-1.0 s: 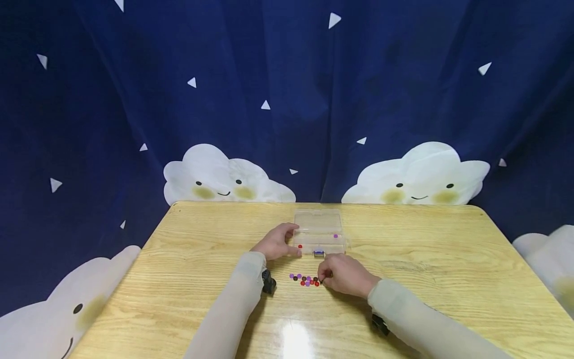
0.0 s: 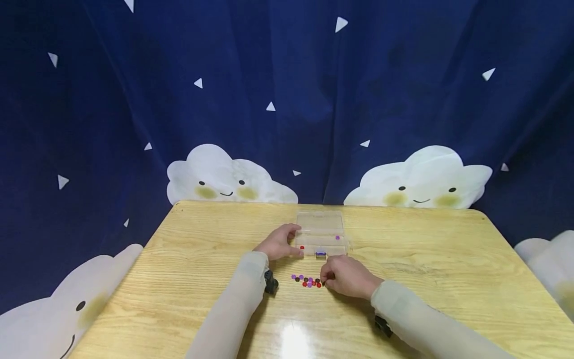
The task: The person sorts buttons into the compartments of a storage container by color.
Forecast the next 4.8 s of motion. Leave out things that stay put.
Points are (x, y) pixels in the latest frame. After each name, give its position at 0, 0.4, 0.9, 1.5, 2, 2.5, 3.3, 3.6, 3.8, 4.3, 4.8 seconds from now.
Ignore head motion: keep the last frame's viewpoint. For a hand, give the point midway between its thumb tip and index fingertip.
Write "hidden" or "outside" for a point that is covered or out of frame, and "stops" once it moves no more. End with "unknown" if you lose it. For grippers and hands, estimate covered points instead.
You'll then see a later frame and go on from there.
dark brown button: (324, 283) (324, 281) (330, 271) (342, 252) (345, 245) (340, 243) (337, 244) (336, 246) (336, 246) (334, 247) (331, 247)
right hand: (328, 283) (329, 279) (335, 271) (347, 252) (349, 244) (345, 241) (341, 243) stops

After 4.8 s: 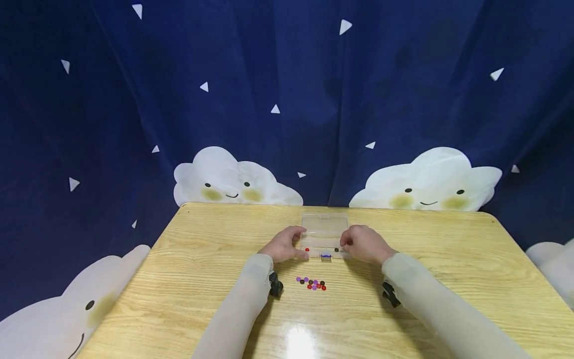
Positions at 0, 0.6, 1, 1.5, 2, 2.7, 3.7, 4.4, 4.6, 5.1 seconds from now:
right hand: (345, 247) (340, 253) (331, 260) (323, 273) (320, 279) (318, 281) (320, 282) (320, 281) (320, 280) (323, 272)

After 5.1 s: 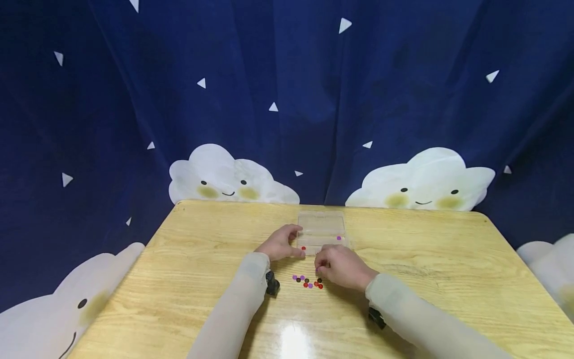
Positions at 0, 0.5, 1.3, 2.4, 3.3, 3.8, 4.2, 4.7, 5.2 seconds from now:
purple button: (317, 271) (333, 241) (340, 237) (344, 236) (342, 236) stops
right hand: (319, 271) (336, 242) (342, 238) stops

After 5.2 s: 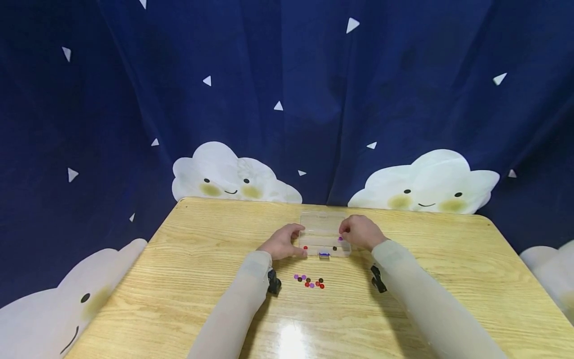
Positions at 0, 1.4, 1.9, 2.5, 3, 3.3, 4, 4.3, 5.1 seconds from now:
right hand: (344, 235) (330, 242) (321, 253) (321, 271) (325, 278) stops

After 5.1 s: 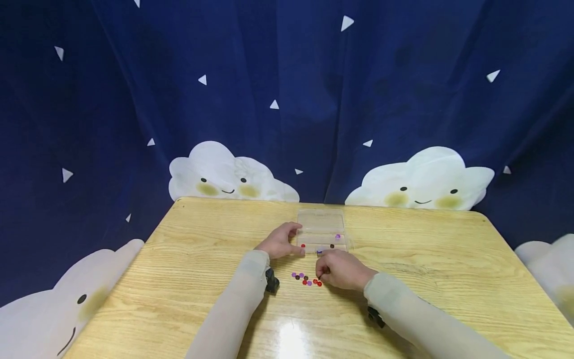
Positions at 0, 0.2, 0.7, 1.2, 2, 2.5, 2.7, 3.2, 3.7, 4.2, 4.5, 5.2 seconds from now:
dark brown button: (320, 277) (321, 277) (322, 277) (324, 272) (332, 245) (337, 241) (340, 240) (342, 240) (341, 242) stops
right hand: (324, 278) (324, 278) (326, 276) (327, 271) (336, 246) (341, 241) (344, 241) (345, 240) (346, 242) stops

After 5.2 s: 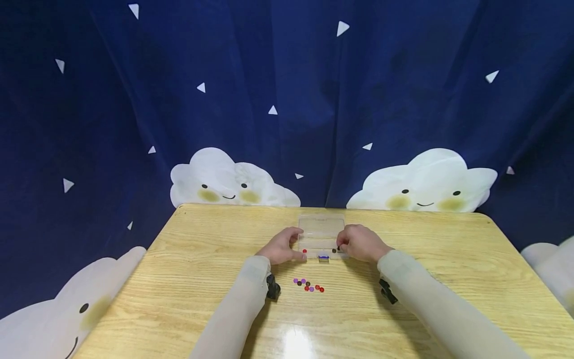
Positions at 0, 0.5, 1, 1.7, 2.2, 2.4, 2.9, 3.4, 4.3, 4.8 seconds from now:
right hand: (343, 247) (343, 246) (344, 246) (344, 248) (333, 257) (330, 262) (327, 272) (324, 283) stops

